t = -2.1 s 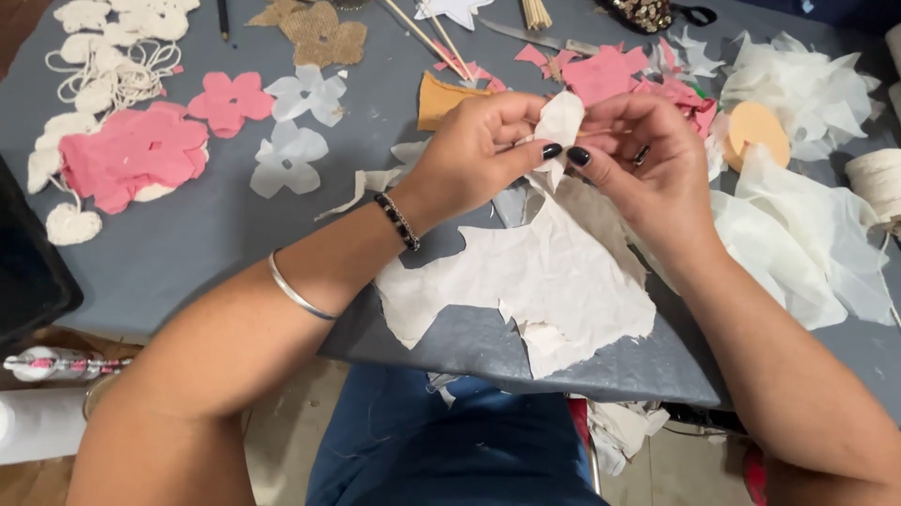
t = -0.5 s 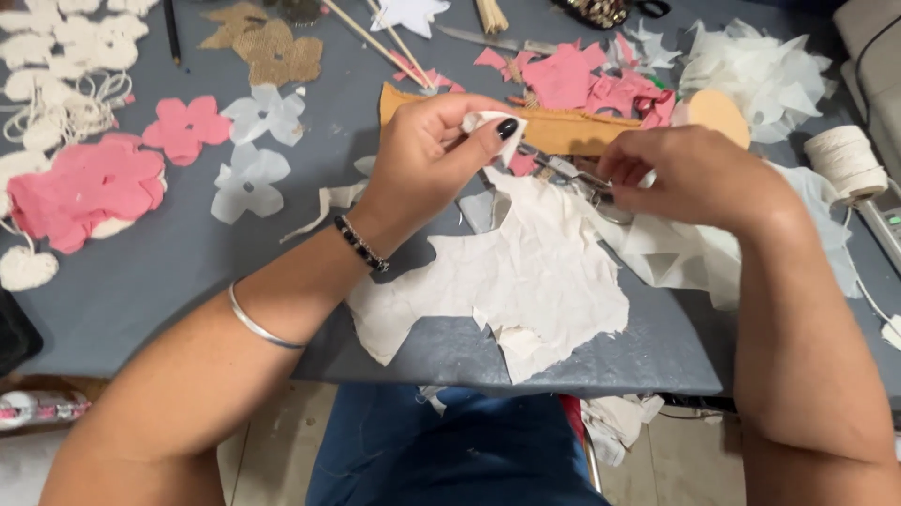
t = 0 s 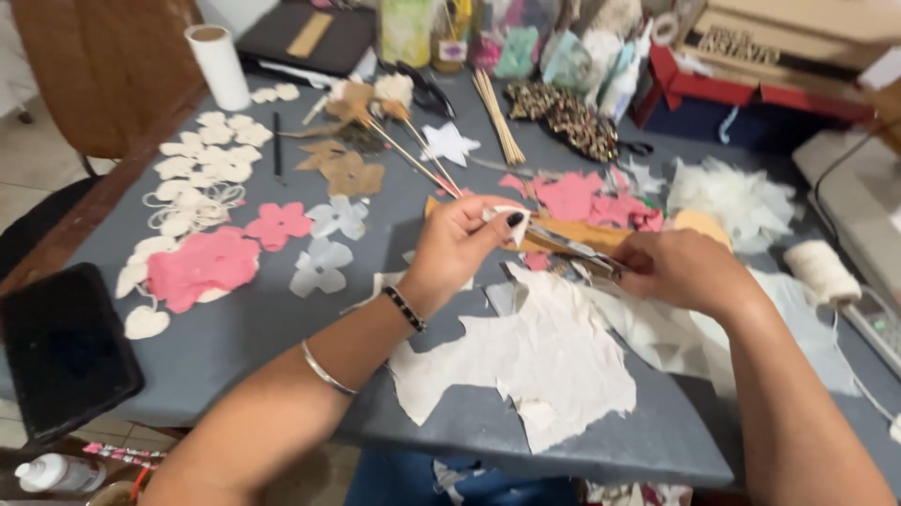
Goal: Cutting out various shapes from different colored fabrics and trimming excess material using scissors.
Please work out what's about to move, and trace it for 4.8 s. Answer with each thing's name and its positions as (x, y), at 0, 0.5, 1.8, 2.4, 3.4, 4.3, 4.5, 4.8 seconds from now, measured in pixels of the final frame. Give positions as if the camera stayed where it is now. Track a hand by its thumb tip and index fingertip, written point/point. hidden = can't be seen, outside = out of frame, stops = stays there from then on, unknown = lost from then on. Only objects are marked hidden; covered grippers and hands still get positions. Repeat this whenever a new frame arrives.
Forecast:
white fabric flower: (507, 222) (509, 213) (509, 225) (530, 229) (557, 242) (244, 349) (258, 328) (256, 314)
metal scissors: (577, 249) (552, 235) (547, 231) (546, 243) stops
left hand: (518, 213)/(523, 201) (516, 211)/(522, 195) (518, 218)/(526, 215) (531, 247)/(533, 198) (535, 259)/(546, 214) (230, 318)/(235, 303) (213, 323)/(230, 294) (313, 396)/(298, 322)
right hand: (617, 283)/(622, 263) (553, 290)/(563, 252) (549, 278)/(577, 272) (569, 253)/(577, 236) (580, 240)/(576, 235) (565, 257)/(567, 262) stops

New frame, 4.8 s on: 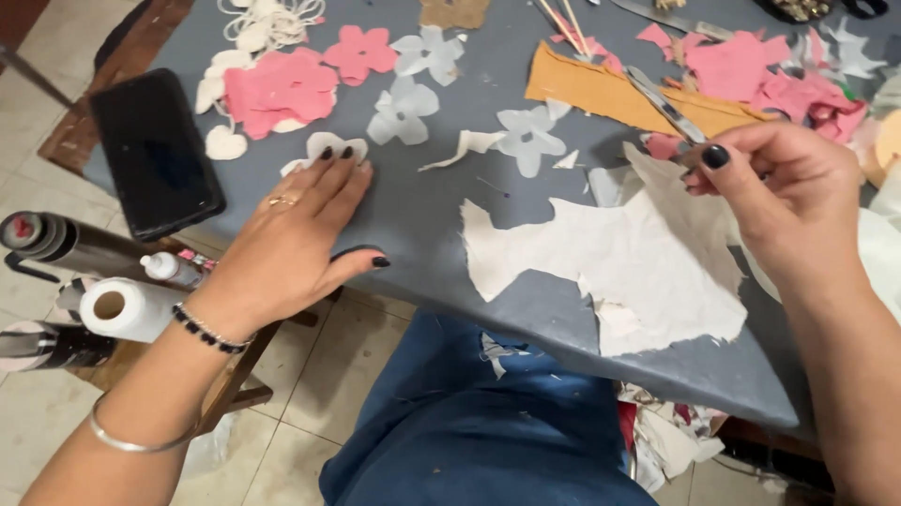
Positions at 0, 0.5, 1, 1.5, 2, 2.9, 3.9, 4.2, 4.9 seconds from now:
large white fabric scrap: (636, 260) (634, 263) (674, 230) (667, 175) (551, 325) (536, 364) (544, 419) (556, 402) (567, 322)
sheer ivory fabric piece: (876, 260) (876, 260) (876, 260) outside (836, 240) stops
left hand: (376, 250)/(367, 168) (485, 261)/(482, 224) (543, 255)/(546, 189) (590, 129)/(606, 117) (458, 288)/(458, 283) (487, 294)/(504, 278) (505, 386)/(498, 396) (521, 354)/(526, 350) (548, 311)/(552, 281)
right hand: (711, 145)/(707, 153) (684, 207)/(701, 171) (758, 156)/(759, 143) (840, 118)/(755, 124) (692, 279)/(599, 218) (628, 292)/(620, 288) (667, 405)/(708, 389) (623, 424)/(621, 309) (549, 232)/(563, 225)

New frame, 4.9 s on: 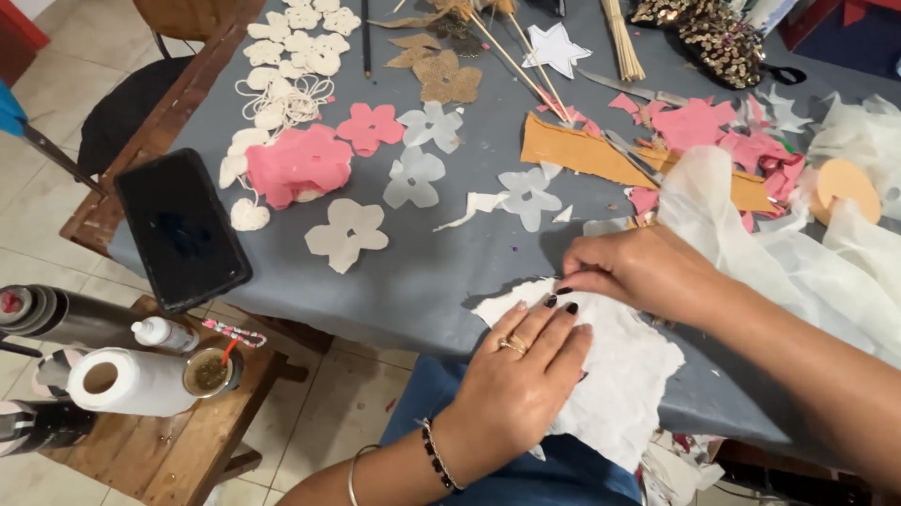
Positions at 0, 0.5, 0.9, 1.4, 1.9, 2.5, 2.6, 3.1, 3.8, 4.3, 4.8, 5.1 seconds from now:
large white fabric scrap: (598, 368) (593, 357) (589, 358) (586, 368) (574, 370) (583, 371) (582, 373) (581, 369) (578, 356) (586, 356) stops
translucent fabric flower: (528, 197) (528, 197) (526, 203) (597, 232) (544, 304) (534, 300) (532, 302) (526, 290) (525, 291) (529, 288) stops
left hand: (585, 361)/(584, 332) (589, 380)/(592, 320) (552, 351)/(567, 335) (534, 316)/(517, 262) (516, 284)/(519, 288) (519, 278)/(532, 275) (517, 280)/(531, 266) (524, 321)/(534, 306) (512, 333)/(528, 324) (560, 349)/(553, 320) (545, 335)/(558, 333) (547, 344)/(556, 343)
right hand: (567, 283)/(577, 276) (565, 163)/(553, 162) (523, 187)/(520, 173) (604, 249)/(606, 214) (556, 315)/(548, 284) (538, 301)/(538, 267) (538, 302)/(535, 264) (529, 298)/(527, 259) (552, 294)/(548, 266) (565, 290)/(556, 255) (583, 283)/(572, 258) (584, 282)/(568, 260)

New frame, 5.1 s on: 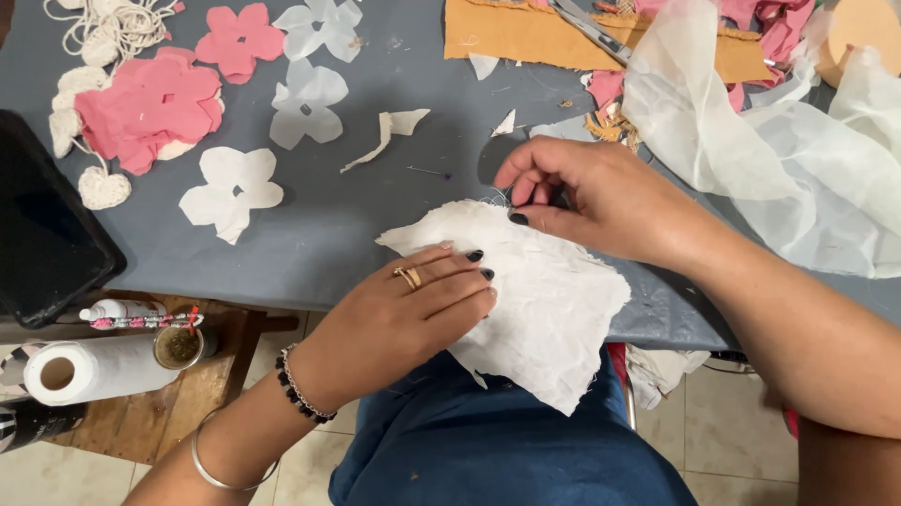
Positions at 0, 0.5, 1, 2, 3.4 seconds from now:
large white fabric scrap: (528, 299) (526, 302) (527, 307) (530, 310) (504, 332)
sheer ivory fabric piece: (763, 157) (763, 157) (763, 157) (763, 157) (782, 181)
left hand: (478, 303)/(489, 299) (489, 347)/(488, 268) (463, 366)/(492, 271) (482, 261)/(481, 240) (404, 317)/(428, 302)
right hand: (526, 213)/(503, 189) (506, 227)/(491, 201) (505, 234)/(509, 211) (515, 226)/(515, 180) (727, 116)/(699, 112)

